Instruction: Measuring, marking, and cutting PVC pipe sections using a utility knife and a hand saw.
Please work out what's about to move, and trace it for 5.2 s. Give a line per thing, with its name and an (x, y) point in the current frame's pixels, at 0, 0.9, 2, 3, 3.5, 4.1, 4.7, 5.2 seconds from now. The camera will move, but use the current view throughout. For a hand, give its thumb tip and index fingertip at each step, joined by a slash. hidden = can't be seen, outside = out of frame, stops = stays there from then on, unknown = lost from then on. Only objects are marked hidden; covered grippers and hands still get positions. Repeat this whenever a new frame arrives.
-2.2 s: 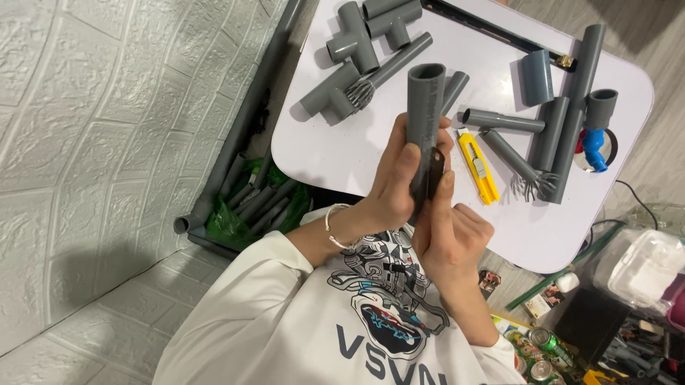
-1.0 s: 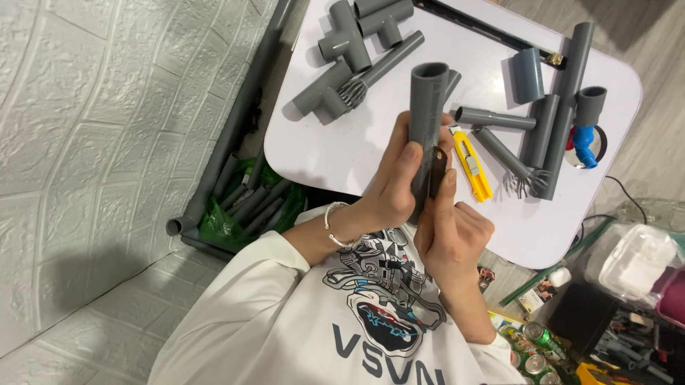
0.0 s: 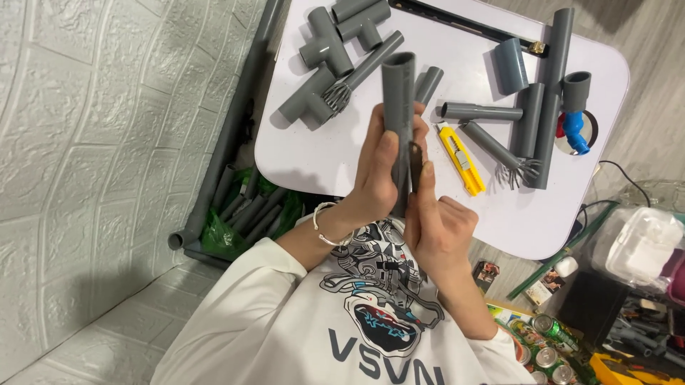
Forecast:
gray PVC pipe with lengthwise slit: (399, 128) (397, 128) (366, 138) (375, 152) (394, 155) (397, 155) (402, 153) (405, 150)
metal hacksaw blade: (415, 186) (525, 184) (498, 150) (486, 163) stops
yellow utility knife: (461, 160) (461, 160) (455, 165) (470, 207) (461, 201) (448, 202) (449, 200) (452, 196)
left hand: (387, 138)/(420, 110) (415, 161)/(412, 87) (357, 117)/(389, 97) (371, 134)/(397, 120) (406, 213)/(407, 124) (410, 207)/(408, 131) (412, 204)/(405, 125) (412, 195)/(402, 131)
right hand: (421, 196)/(428, 160) (548, 153)/(575, 112) (454, 172)/(468, 160) (486, 214)/(456, 196) (447, 205)/(469, 169) (447, 201)/(470, 168) (449, 199)/(471, 164) (452, 193)/(474, 161)

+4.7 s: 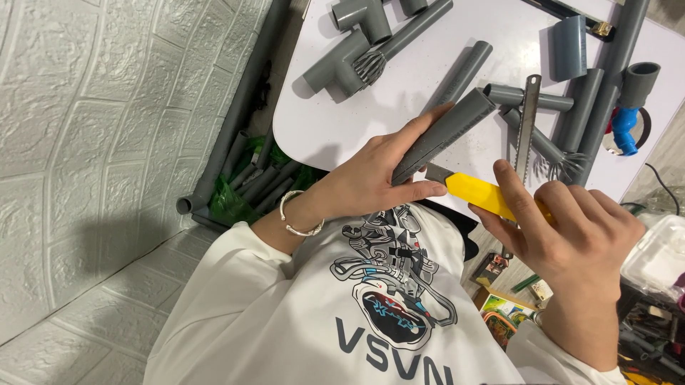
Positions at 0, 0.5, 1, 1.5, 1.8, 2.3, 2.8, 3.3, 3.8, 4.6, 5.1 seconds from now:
gray PVC pipe with lengthwise slit: (439, 139) (444, 137) (442, 138) (439, 130) (428, 118) (427, 129) (427, 128) (433, 139) (432, 139) (419, 150) (472, 151)
yellow utility knife: (492, 199) (496, 195) (496, 194) (497, 188) (513, 182) (492, 195) (469, 195) (465, 195) (458, 190) (461, 189) (519, 172)
left hand: (442, 196)/(447, 108) (444, 187)/(443, 114) (445, 189)/(439, 118) (446, 176)/(435, 113) (445, 174)/(440, 104) (414, 125)/(454, 105) (424, 149)/(450, 100) (456, 193)/(454, 102) (445, 183)/(451, 107) (410, 173)/(444, 141) (410, 191)/(434, 141)
right hand: (476, 194)/(507, 160) (479, 188)/(511, 157) (476, 186)/(514, 155) (482, 176)/(519, 150) (490, 176)/(538, 146) (489, 192)/(462, 195) (456, 208)/(454, 171) (456, 205)/(464, 170) (447, 201)/(456, 168) (421, 185)/(471, 149) (508, 152)/(521, 129)

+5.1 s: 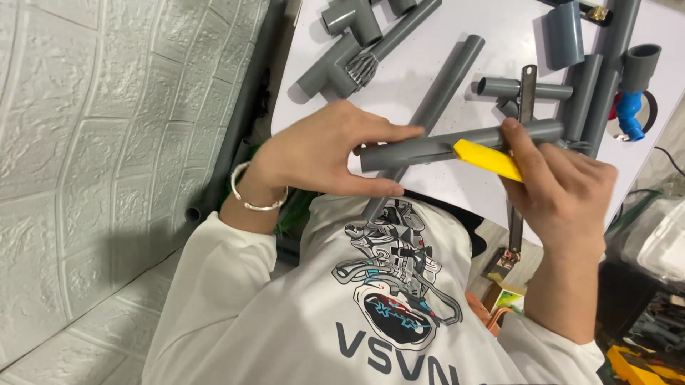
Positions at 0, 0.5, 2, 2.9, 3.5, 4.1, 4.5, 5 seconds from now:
gray PVC pipe with lengthwise slit: (455, 144) (473, 89) (485, 91) (495, 81) (492, 81) (490, 78) (489, 83) (494, 86)
yellow utility knife: (497, 163) (486, 161) (477, 168) (478, 164) (476, 165) (478, 163) (483, 171) (478, 171)
left hand: (396, 188)/(417, 137) (406, 153)/(434, 95) (443, 174)/(443, 94) (446, 166)/(437, 88) (443, 164)/(428, 92) (446, 164)/(427, 92) (449, 190)/(435, 103) (448, 184)/(439, 105)
right hand: (499, 142)/(509, 119) (474, 166)/(503, 128) (473, 164)/(499, 136) (475, 154)/(499, 130) (475, 155)/(496, 133) (475, 153)/(499, 132) (480, 166)/(506, 142) (478, 165)/(503, 143)

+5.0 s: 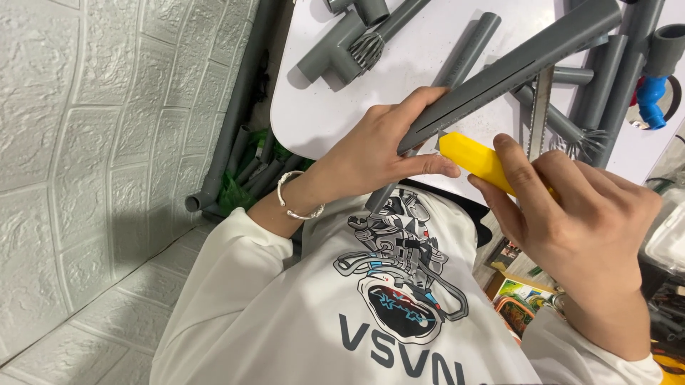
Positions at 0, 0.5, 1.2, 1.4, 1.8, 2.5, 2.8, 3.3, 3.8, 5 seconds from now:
gray PVC pipe with lengthwise slit: (505, 75) (503, 88) (505, 73) (505, 72) (499, 65) (497, 63) (496, 64) (496, 97) (492, 101) (492, 79)
left hand: (456, 178)/(447, 96) (454, 171)/(444, 98) (454, 162)/(436, 87) (454, 160)/(435, 87) (453, 159)/(433, 86) (452, 157)/(432, 86) (452, 156)/(429, 86) (458, 175)/(439, 109) (454, 174)/(439, 111) (459, 156)/(427, 105)
right hand: (486, 158)/(514, 135) (483, 162)/(508, 134) (482, 152)/(513, 129) (482, 150)/(513, 130) (480, 146)/(511, 127) (479, 143)/(512, 126) (481, 147)/(512, 128) (493, 157)/(510, 139) (487, 157)/(505, 138) (485, 144)/(513, 123)

